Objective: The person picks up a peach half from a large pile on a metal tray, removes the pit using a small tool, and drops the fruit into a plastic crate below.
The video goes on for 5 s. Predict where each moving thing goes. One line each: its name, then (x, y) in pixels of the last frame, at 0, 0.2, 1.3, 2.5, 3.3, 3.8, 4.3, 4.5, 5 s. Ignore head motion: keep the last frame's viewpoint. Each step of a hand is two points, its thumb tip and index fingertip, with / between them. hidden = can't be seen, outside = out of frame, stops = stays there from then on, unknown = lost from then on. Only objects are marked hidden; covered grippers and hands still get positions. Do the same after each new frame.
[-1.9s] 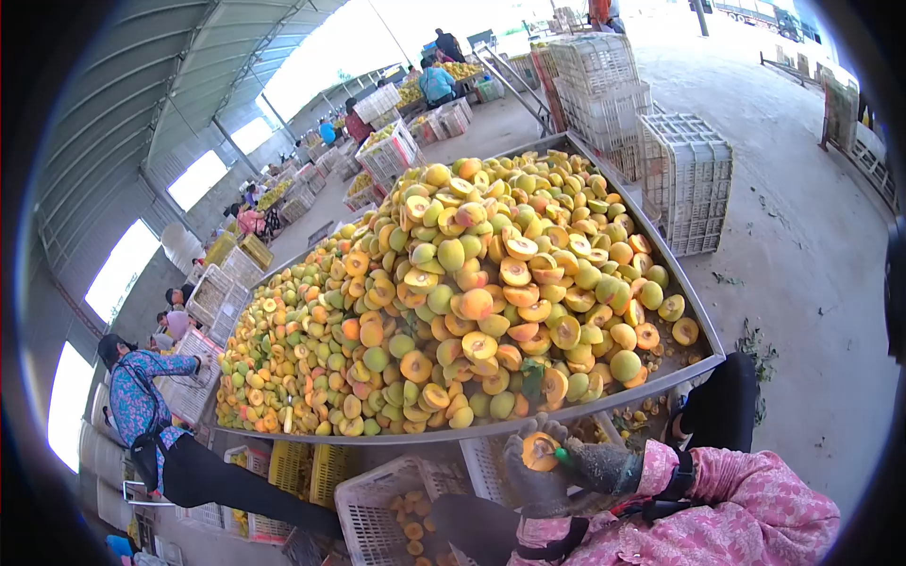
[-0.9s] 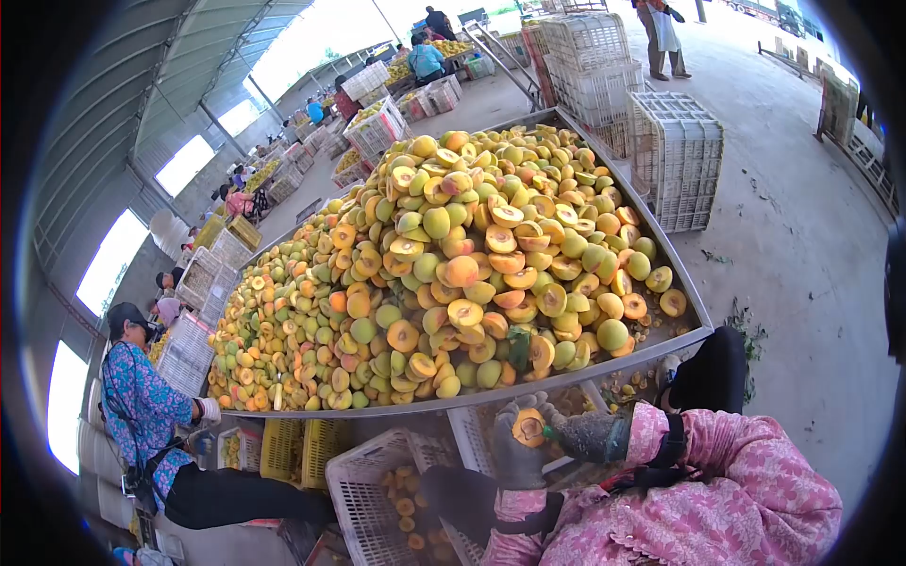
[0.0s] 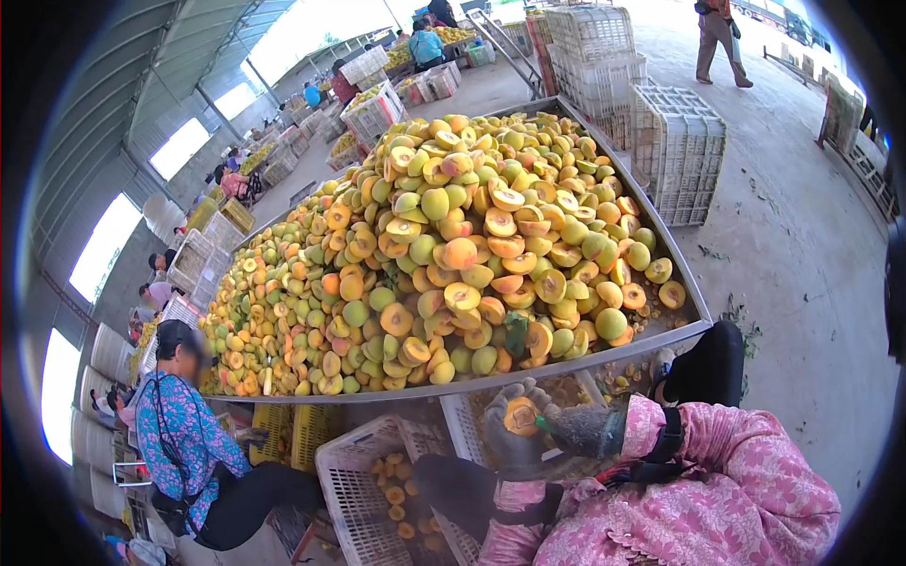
green-handled pitting tool: (539, 420) (537, 425) (543, 427) (549, 448) (586, 411) (581, 362) (557, 366) (563, 372) (546, 398)
yellow peach half: (462, 296) (462, 296) (462, 296) (462, 296) (463, 292) (495, 349) (532, 371) (524, 379) (529, 392)
left hand: (498, 400)/(518, 389) (492, 400)/(515, 390) (502, 414)/(514, 398) (494, 405)/(515, 393) (459, 304)/(446, 299) (485, 348)/(487, 337) (514, 369)/(521, 352) (521, 368)/(517, 352) (533, 376)/(523, 365)
right hand: (547, 446)/(536, 398) (537, 447)/(524, 418) (544, 437)/(535, 443) (552, 457)/(532, 449) (593, 423)/(586, 412) (582, 380)/(572, 365) (548, 382)/(536, 371) (562, 395)/(548, 375) (563, 403)/(543, 378)

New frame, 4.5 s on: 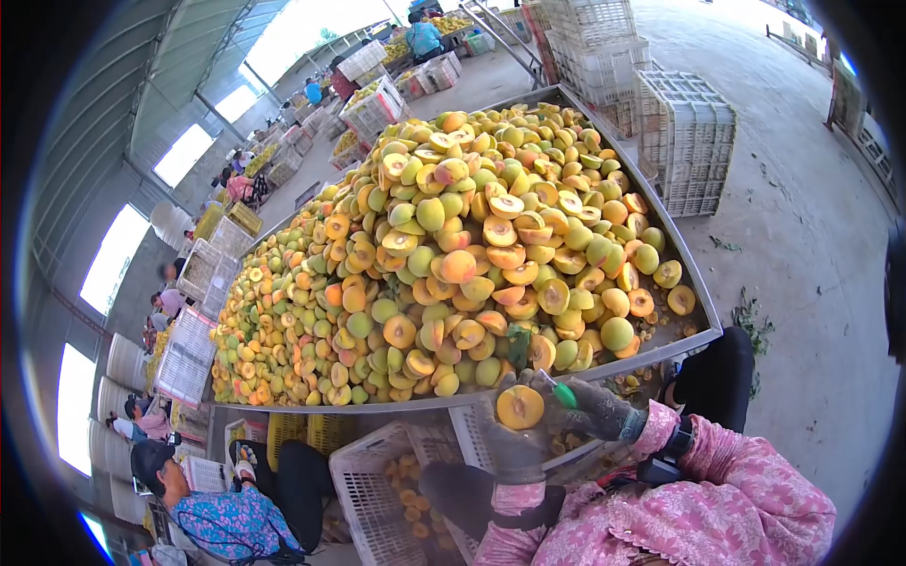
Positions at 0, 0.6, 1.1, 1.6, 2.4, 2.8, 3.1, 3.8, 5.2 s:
green-handled pitting tool: (562, 393) (547, 416) (550, 425) (553, 428) (558, 432) (555, 440) (554, 439) (565, 427) (537, 470)
yellow peach half: (520, 408) (525, 417) (533, 422) (542, 420) (555, 416) (546, 419) (544, 417) (498, 431) (514, 447)
left hand: (518, 394)/(516, 373) (532, 398)/(522, 386) (512, 399)/(536, 393) (559, 368)/(570, 362) (534, 398)/(552, 390) (524, 402)/(543, 395) (520, 400)/(537, 392) (470, 426)/(489, 400) (497, 432)/(516, 417)
right hand: (560, 418)/(547, 396) (563, 421)/(544, 396) (575, 435)/(558, 405) (568, 440)/(560, 423) (561, 457)/(552, 438) (562, 457)/(555, 448) (562, 462)/(553, 460) (564, 437)/(561, 426) (544, 478)/(529, 468)

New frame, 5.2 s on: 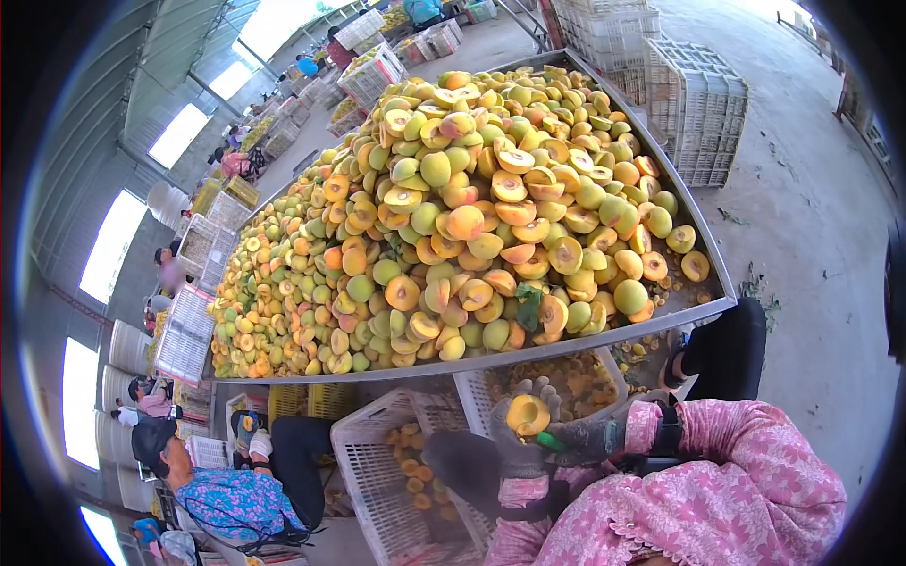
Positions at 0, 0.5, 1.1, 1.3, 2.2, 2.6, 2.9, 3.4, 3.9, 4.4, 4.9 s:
green-handled pitting tool: (548, 440) (586, 399) (608, 385) (592, 350) (597, 347) (610, 358) (611, 363) (609, 354) (577, 369) (596, 355) (565, 410)
yellow peach half: hidden hidden (485, 303) (510, 332) (587, 367) (593, 375) (606, 383) (590, 384) (568, 400) (540, 397) (535, 403)
left hand: (507, 399)/(527, 382) (398, 411)/(384, 400) (483, 304)/(471, 296) (481, 322)/(474, 317) (584, 380)/(569, 355) (588, 391)/(584, 380) (604, 395)/(595, 369) (561, 375)/(565, 370) (586, 395)/(570, 370) (511, 381)/(539, 363) (511, 391)/(533, 369)
right hand: (555, 448)/(539, 438) (592, 411)/(579, 398) (612, 406)/(612, 390) (590, 365)/(588, 350) (591, 367)/(577, 348) (599, 385)/(585, 353) (599, 390)/(587, 364) (605, 382)/(584, 360) (579, 393)/(555, 375) (597, 376)/(588, 354) (581, 427)/(560, 396)

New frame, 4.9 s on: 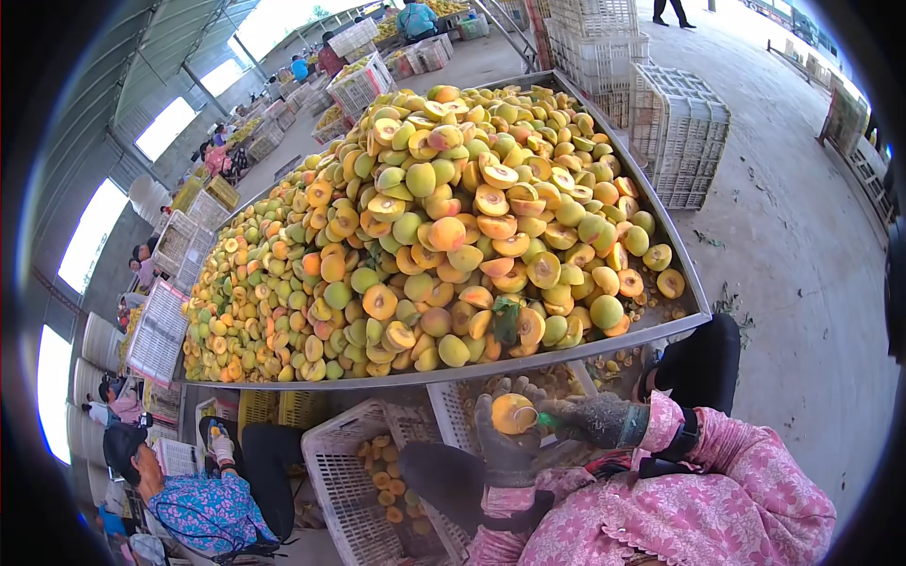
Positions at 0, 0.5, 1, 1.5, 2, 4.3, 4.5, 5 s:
green-handled pitting tool: (544, 419) (538, 416) (531, 415) (530, 424) (533, 429) (544, 440) (537, 432) (536, 426)
yellow peach half: (512, 413) (514, 414) (511, 414) (511, 418) (513, 417) (529, 427) (524, 419) (525, 416)
left hand: (489, 400)/(510, 379) (484, 402)/(507, 379) (484, 404)/(501, 385) (494, 403)/(510, 391) (506, 398)/(522, 388) (520, 406)/(537, 407) (508, 400)/(529, 397) (497, 410)/(516, 397)
right hand: (560, 435)/(539, 405) (547, 436)/(547, 404) (546, 444)/(536, 410) (542, 453)/(534, 425) (541, 449)/(536, 453) (543, 451)/(534, 448) (542, 453)/(534, 455) (534, 439)/(526, 447)

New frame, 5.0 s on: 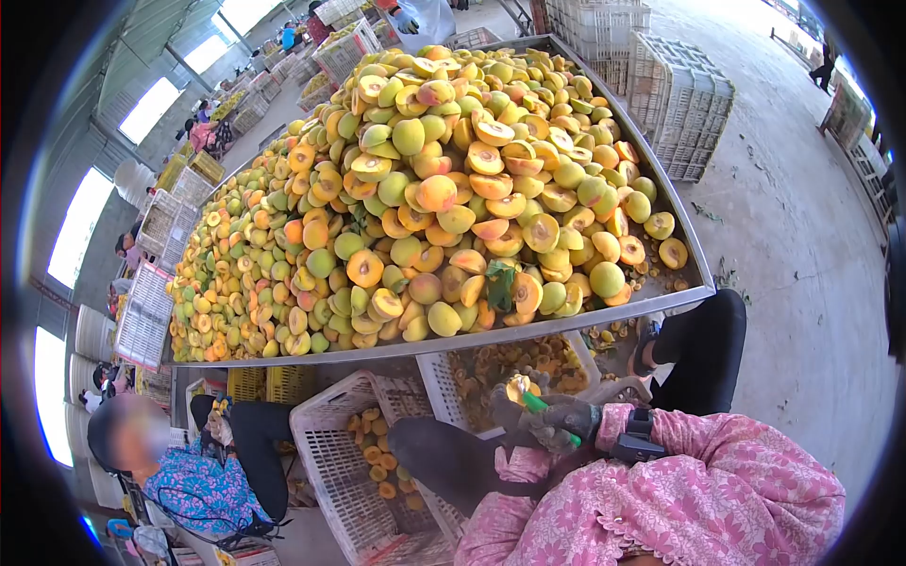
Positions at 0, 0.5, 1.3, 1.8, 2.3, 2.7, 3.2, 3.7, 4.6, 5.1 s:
green-handled pitting tool: (534, 402) (525, 395) (521, 405) (531, 397) (570, 386) (554, 372) (530, 380) (541, 384) (544, 383) (574, 375)
yellow peach half: (521, 389) (481, 399) (496, 400) (387, 432) hidden hidden hidden hidden hidden hidden
yellow peach half: hidden hidden hidden hidden (476, 285) (485, 356) (507, 375) (515, 367) hidden hidden
left hand: (491, 383)/(511, 369) (457, 392)/(472, 371) (473, 385)/(489, 373) (367, 418)/(376, 407) (481, 286)/(461, 270) (472, 345)/(477, 318) (471, 350)/(506, 333) (485, 344)/(514, 332) (352, 400)/(342, 406) (379, 307)/(379, 304)
right hand: (532, 416)/(523, 424) (531, 406)/(523, 391) (527, 437)/(521, 399) (543, 417)/(525, 410) (576, 397)/(566, 380) (565, 392)/(554, 378) (544, 416)/(531, 353) (549, 423)/(535, 405) (553, 397)/(548, 395) (576, 386)/(569, 382)

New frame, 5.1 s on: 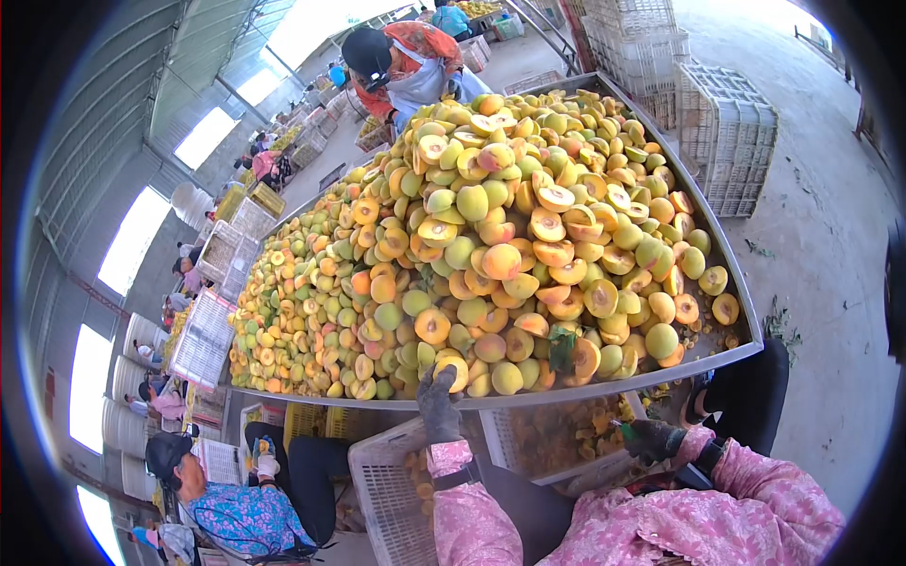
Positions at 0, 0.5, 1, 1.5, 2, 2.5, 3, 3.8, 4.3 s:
green-handled pitting tool: (626, 430) (583, 426) (588, 438) (585, 440) (583, 451) (585, 457) (585, 469) (586, 457) (569, 463)
yellow peach half: (450, 374) (527, 418) (559, 437) (565, 440) (570, 447) (569, 451) (571, 457) (541, 451) (552, 454)
left hand: (446, 367)/(446, 362) (528, 413)/(533, 391) (531, 417)/(564, 399) (551, 420)/(571, 406) (562, 424)/(570, 418) (558, 426)/(573, 421) (571, 435)/(586, 435) (517, 438)/(539, 420) (530, 436)/(548, 426)
right hand: (627, 441)/(620, 436) (589, 445)/(580, 432) (596, 448)/(582, 425) (597, 449)/(584, 410) (596, 467)/(584, 452) (594, 476)/(591, 474) (588, 490)/(583, 489) (588, 468)/(583, 455) (589, 472)/(580, 438)

